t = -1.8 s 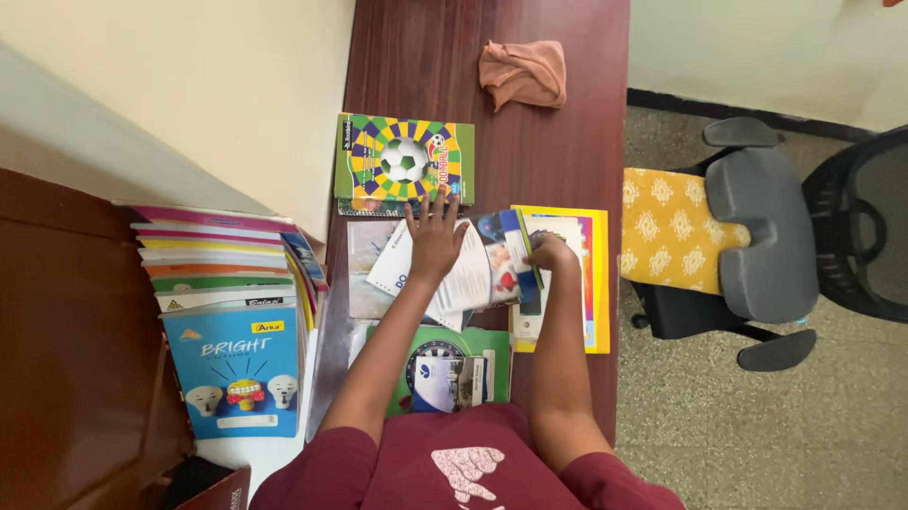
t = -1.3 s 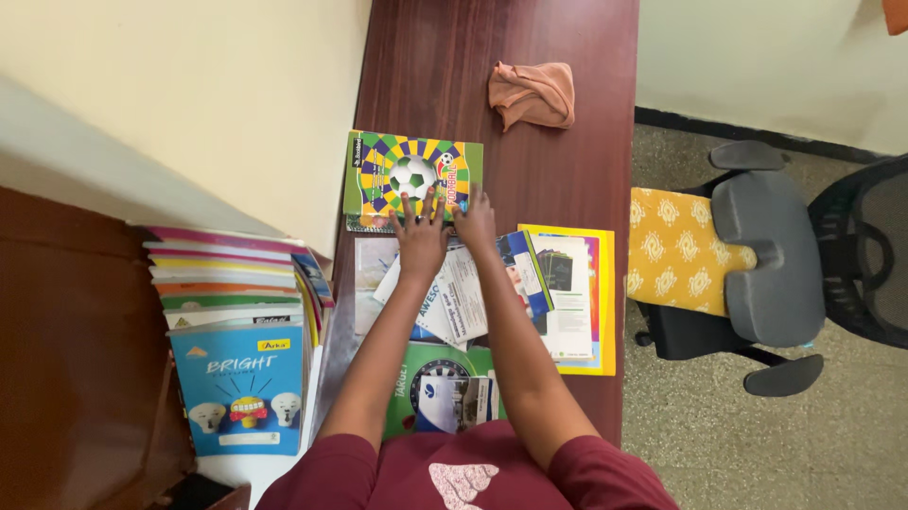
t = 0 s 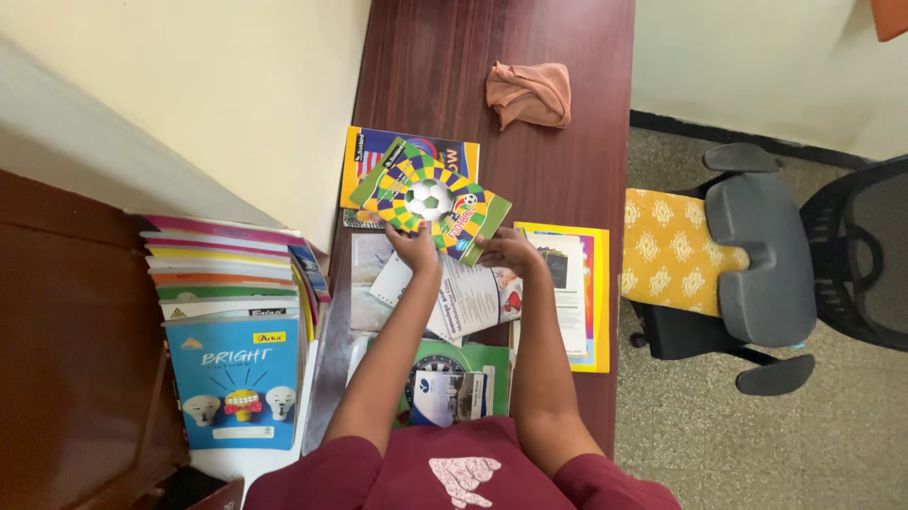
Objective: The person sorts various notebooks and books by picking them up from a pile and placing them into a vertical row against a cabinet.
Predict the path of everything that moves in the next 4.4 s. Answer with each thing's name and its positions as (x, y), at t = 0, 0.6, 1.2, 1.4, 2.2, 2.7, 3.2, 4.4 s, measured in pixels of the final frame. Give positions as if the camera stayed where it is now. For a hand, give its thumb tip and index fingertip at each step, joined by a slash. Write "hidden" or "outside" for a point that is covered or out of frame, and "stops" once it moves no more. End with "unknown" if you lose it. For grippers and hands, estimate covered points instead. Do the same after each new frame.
green football-cover notebook: (428, 200) (465, 251) (373, 493) outside outside outside outside outside
left hand: (423, 219)/(387, 215) (426, 233)/(414, 211) (360, 369)/(325, 358) (298, 459)/(260, 457) outside outside outside outside
right hand: (478, 239)/(479, 239) (487, 229)/(490, 217) (416, 326)/(416, 295) (353, 394)/(348, 365) outside outside outside outside

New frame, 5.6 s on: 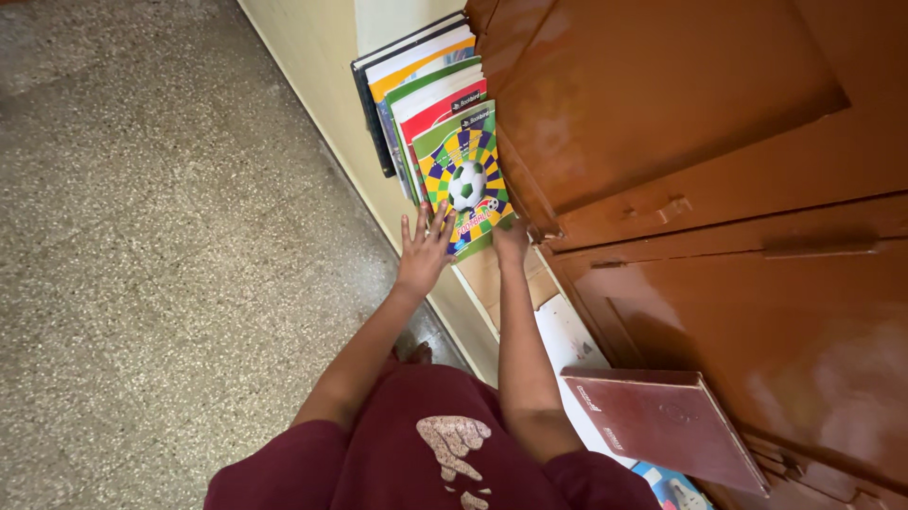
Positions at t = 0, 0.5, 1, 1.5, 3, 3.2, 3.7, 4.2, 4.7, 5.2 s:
green football-cover notebook: (465, 181) (469, 182) (462, 182) (463, 181) (380, 164) stops
left hand: (453, 261)/(453, 212) (447, 256)/(452, 208) (441, 236)/(448, 201) (445, 238)/(449, 202) (465, 280)/(477, 271) (495, 325)/(510, 321) (543, 504)/(559, 509) outside outside outside
right hand: (493, 221)/(508, 214) (488, 227)/(508, 216) (457, 224)/(468, 190) (450, 224)/(454, 190) (490, 283)/(496, 261) (516, 338)/(527, 320) outside outside outside outside

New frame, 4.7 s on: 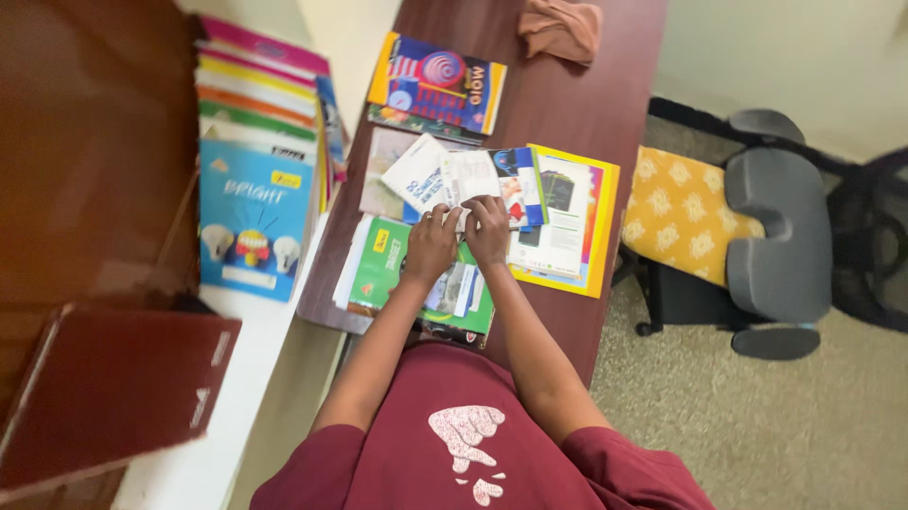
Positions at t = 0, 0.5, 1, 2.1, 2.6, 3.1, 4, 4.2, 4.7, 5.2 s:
blue and yellow Glow notebook: (437, 84) (437, 84) (437, 84) (452, 120) (480, 114) (500, 127) (376, 195) (337, 233) (247, 331) (154, 480)
left hand: (452, 230)/(456, 208) (469, 184)/(479, 155) (472, 151)/(471, 124) (449, 115)/(413, 108) (478, 120)/(466, 103) (472, 115)/(455, 95) (349, 243)/(317, 239) (306, 298)/(271, 300) (210, 437)/(175, 453) outside
right hand: (472, 213)/(465, 205) (498, 175)/(490, 165) (501, 141)/(498, 125) (501, 130)/(502, 128) (519, 143)/(535, 136) (515, 115)/(526, 101) (388, 210)/(385, 181) (340, 258)/(331, 231) (227, 384)/(209, 358) outside

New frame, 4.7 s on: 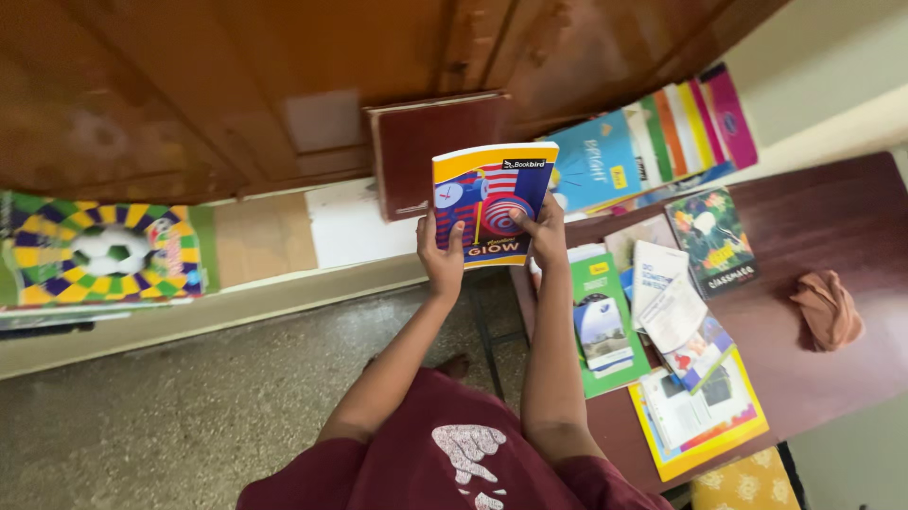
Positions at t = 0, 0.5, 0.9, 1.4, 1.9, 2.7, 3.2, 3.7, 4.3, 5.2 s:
blue and yellow Glow notebook: (490, 205) (318, 211) (223, 210) (196, 190) (193, 185) (194, 185) (185, 190) (189, 187) (188, 183) (174, 196)
left hand: (460, 223)/(435, 204) (290, 238)/(258, 228) (210, 252)/(188, 249) (207, 235)/(199, 232) (198, 229)/(189, 229) (209, 234)/(183, 233) (197, 238)/(171, 240) (235, 236)/(221, 236) (231, 234)/(221, 237) (215, 242)/(199, 242)
right hand: (509, 211)/(519, 187) (339, 212)/(343, 183) (232, 192)/(230, 169) (194, 155)/(168, 116) (273, 196)/(290, 190) (273, 207)/(279, 187) (265, 211)/(272, 191) (266, 206)/(285, 209) (263, 208)/(282, 202) (260, 193)/(262, 183)

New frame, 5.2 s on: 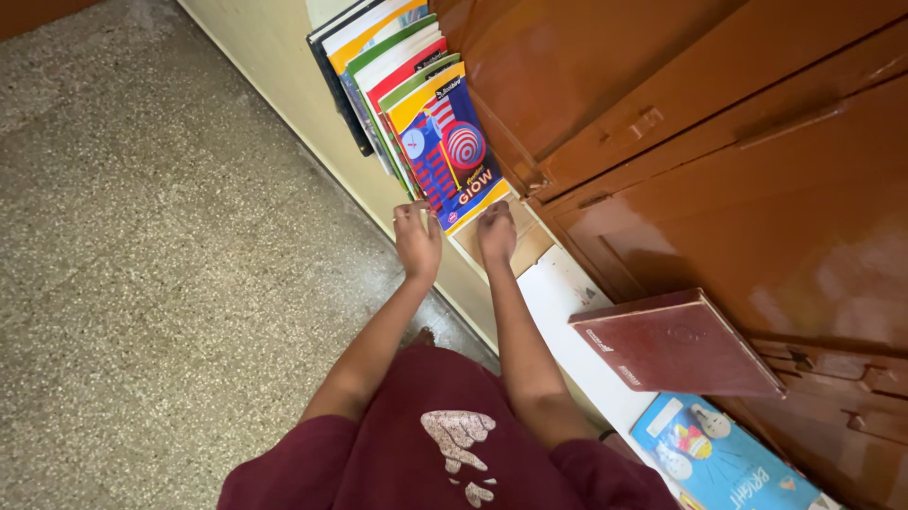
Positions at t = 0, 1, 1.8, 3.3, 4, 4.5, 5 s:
left hand: (434, 215)/(426, 205) (555, 329)/(569, 325) outside outside outside outside outside
right hand: (483, 212)/(492, 208) (588, 348)/(595, 338) outside outside outside outside outside

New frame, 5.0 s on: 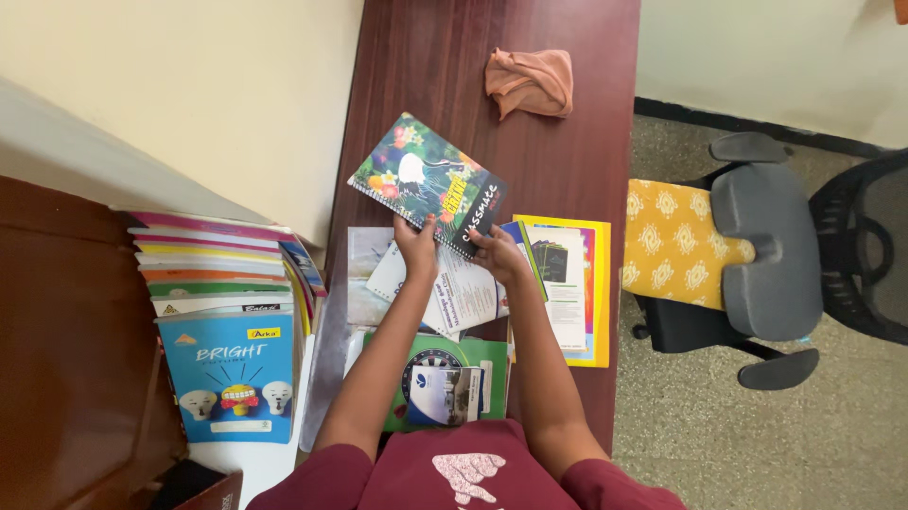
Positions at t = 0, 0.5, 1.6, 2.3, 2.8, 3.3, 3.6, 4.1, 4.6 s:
Classmate crane spiral notebook: (428, 186) (477, 200) (420, 274) (282, 420) outside outside outside outside outside
left hand: (434, 214)/(412, 197) (437, 225)/(430, 202) (381, 360)/(353, 341) outside outside outside outside outside outside
right hand: (473, 231)/(470, 227) (506, 233)/(512, 208) (449, 327)/(453, 305) (297, 495)/(291, 467) outside outside outside outside outside

